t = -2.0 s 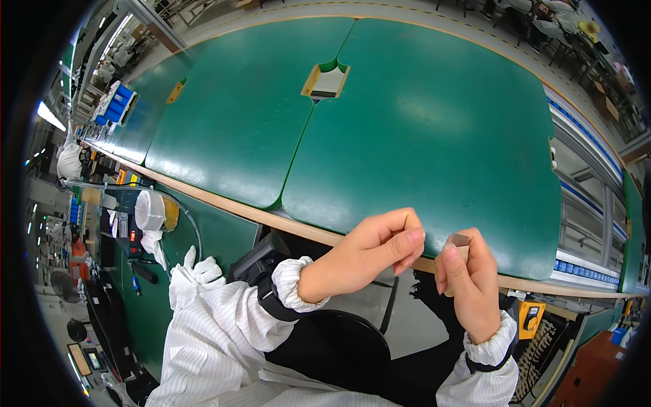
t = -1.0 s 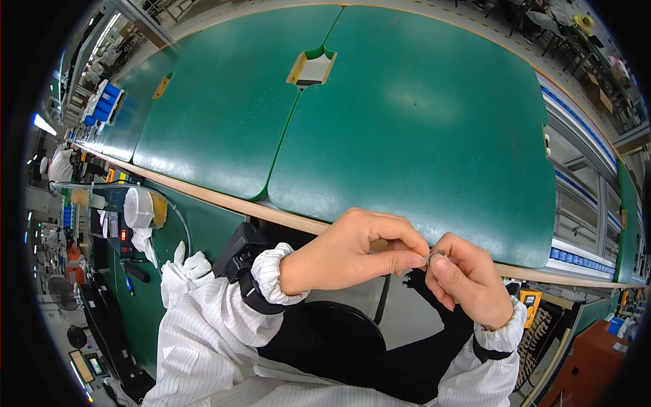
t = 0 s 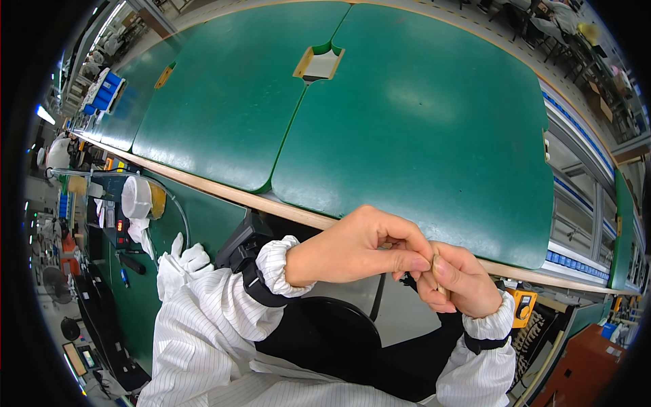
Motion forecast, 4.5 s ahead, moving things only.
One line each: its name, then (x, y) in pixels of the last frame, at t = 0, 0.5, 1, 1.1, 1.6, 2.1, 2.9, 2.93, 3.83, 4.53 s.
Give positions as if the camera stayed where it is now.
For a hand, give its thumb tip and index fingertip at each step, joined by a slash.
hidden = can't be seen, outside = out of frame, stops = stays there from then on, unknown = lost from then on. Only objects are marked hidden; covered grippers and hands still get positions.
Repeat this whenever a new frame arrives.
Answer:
small blade with beige taped handle: (436, 271) (435, 275) (435, 277) (435, 278) (433, 280) (432, 279) (458, 237) (458, 237) (377, 260) (268, 296)
left hand: (421, 266)/(427, 266) (417, 273)/(424, 269) (416, 275)/(423, 272) (417, 276)/(423, 273) (416, 276)/(420, 274) (415, 277)/(419, 274) (415, 229)/(419, 234) (417, 231)/(422, 234) (326, 295)/(327, 296) (211, 318)/(219, 312)
right hand: (437, 254)/(418, 280) (433, 260)/(424, 287) (431, 261)/(421, 289) (433, 263)/(420, 289) (430, 262)/(415, 288) (429, 262)/(418, 288) (441, 232)/(443, 244) (442, 233)/(444, 244) (359, 267)/(372, 267) (260, 296)/(255, 279)

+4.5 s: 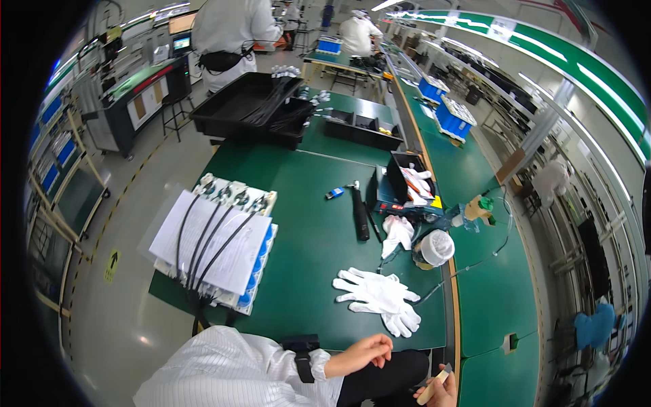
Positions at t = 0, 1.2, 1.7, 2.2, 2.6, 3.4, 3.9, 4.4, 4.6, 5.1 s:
small blade with beige taped handle: (433, 386) outside outside outside outside outside outside outside (487, 405) (482, 381)
left hand: (388, 348)/(390, 351) (431, 372)/(427, 364) (520, 387)/(511, 381) (490, 395)/(485, 392) (478, 405)/(478, 406) (493, 393)/(486, 391) (483, 397)/(481, 391) (488, 400)/(482, 401) (488, 401)/(482, 404) (495, 375)/(490, 380)
right hand: (437, 384)/(436, 375) outside outside outside (493, 406)/(484, 406) outside outside outside outside outside

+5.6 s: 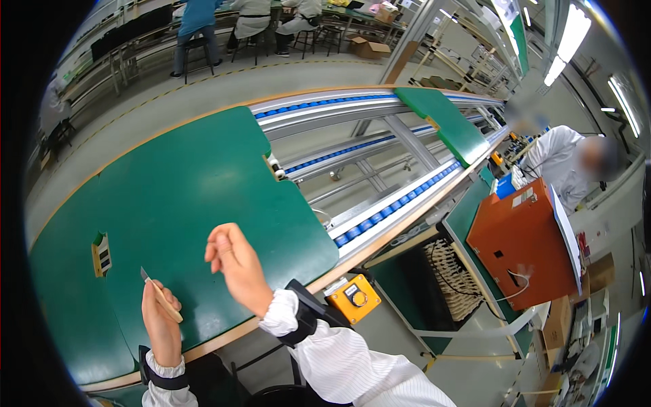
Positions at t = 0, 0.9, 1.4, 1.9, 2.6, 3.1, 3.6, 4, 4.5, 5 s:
small blade with beige taped handle: (165, 301) (181, 305) (179, 302) (179, 302) (182, 302) (183, 302) (188, 307) (191, 302) (200, 304) (208, 307)
left hand: (147, 283)/(159, 288) (173, 288)/(184, 287) (181, 295)/(191, 314) (180, 297)/(195, 313) unknown
right hand: (221, 234)/(211, 242) (212, 254)/(207, 253) (207, 264)/(202, 261) (202, 276)/(199, 268) (196, 286)/(201, 268) (198, 288)/(194, 273) (208, 299)/(199, 293) (205, 298)/(196, 288) (206, 294)/(202, 292) (214, 295)/(218, 294)

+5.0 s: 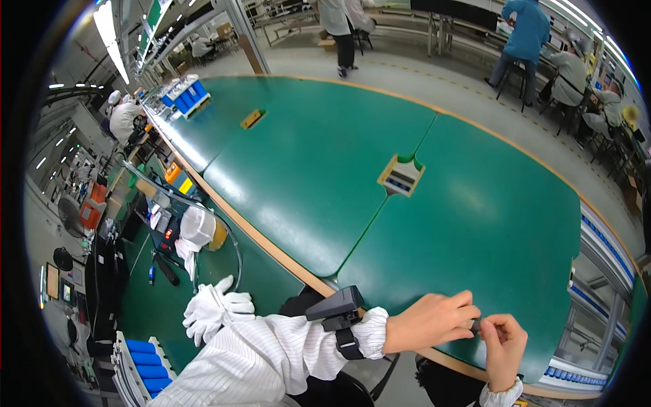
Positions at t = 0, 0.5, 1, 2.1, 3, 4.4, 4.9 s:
small blade with beige taped handle: (471, 327) (464, 308) (457, 330) (458, 337) (459, 336) (440, 277) (446, 268)
left hand: (467, 331)/(469, 319) (467, 314)/(463, 319) (464, 342)/(451, 341) (457, 347)/(455, 343) (460, 348)/(459, 342) (458, 269)/(447, 275) (458, 269)/(460, 259)
right hand: (483, 324)/(484, 325) (489, 311)/(482, 313) (480, 334)/(474, 331) (480, 341)/(475, 338) (481, 343)/(475, 337) (559, 333)/(554, 322) unknown

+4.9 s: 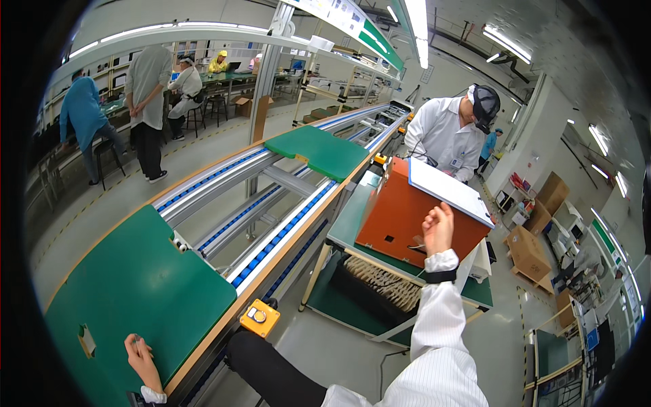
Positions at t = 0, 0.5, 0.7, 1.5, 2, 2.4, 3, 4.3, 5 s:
left hand: (139, 339)/(136, 335) (145, 355)/(134, 346) (143, 354)/(133, 347) (144, 354)/(132, 346) (144, 356)/(129, 347) (143, 354)/(128, 347) (143, 353)/(128, 347) (141, 360)/(131, 351) (148, 359)/(133, 351)
right hand: (437, 208)/(442, 203) (484, 171)/(493, 164) (460, 191)/(465, 178) (388, 211)/(398, 189) (390, 206)/(403, 184) (367, 198)/(383, 172) (383, 188)/(402, 169) (321, 288)/(313, 275) (427, 210)/(449, 194)

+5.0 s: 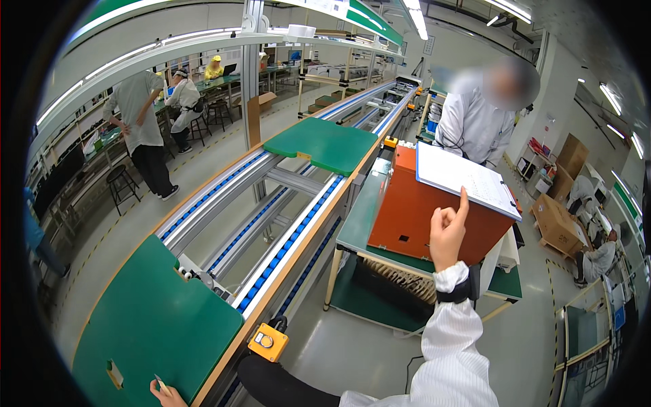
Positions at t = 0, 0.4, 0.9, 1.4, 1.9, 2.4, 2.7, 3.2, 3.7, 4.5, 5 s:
small blade with beige taped handle: (164, 388) (163, 387) (164, 380) (165, 382) (169, 384) (161, 391) (162, 391) (162, 389) (162, 391) (154, 387) (139, 380)
left hand: (171, 387)/(156, 381) (167, 388)/(155, 381) (171, 381)/(157, 376) (172, 384)/(158, 378) (172, 384)/(162, 377) (162, 387)/(157, 383) (162, 385)/(158, 381) (163, 383)/(165, 389) (161, 381)/(166, 392) (139, 378)/(157, 389) (130, 375)/(139, 377)
right hand: (440, 211)/(465, 189) (474, 239)/(511, 216) (292, 278)/(308, 242) (415, 240)/(430, 223) (250, 391)/(238, 371) (257, 385)/(250, 368) (259, 384)/(251, 367) (258, 385)/(251, 367) (257, 384)/(251, 367) (255, 383)/(249, 365) (255, 379)/(250, 364)

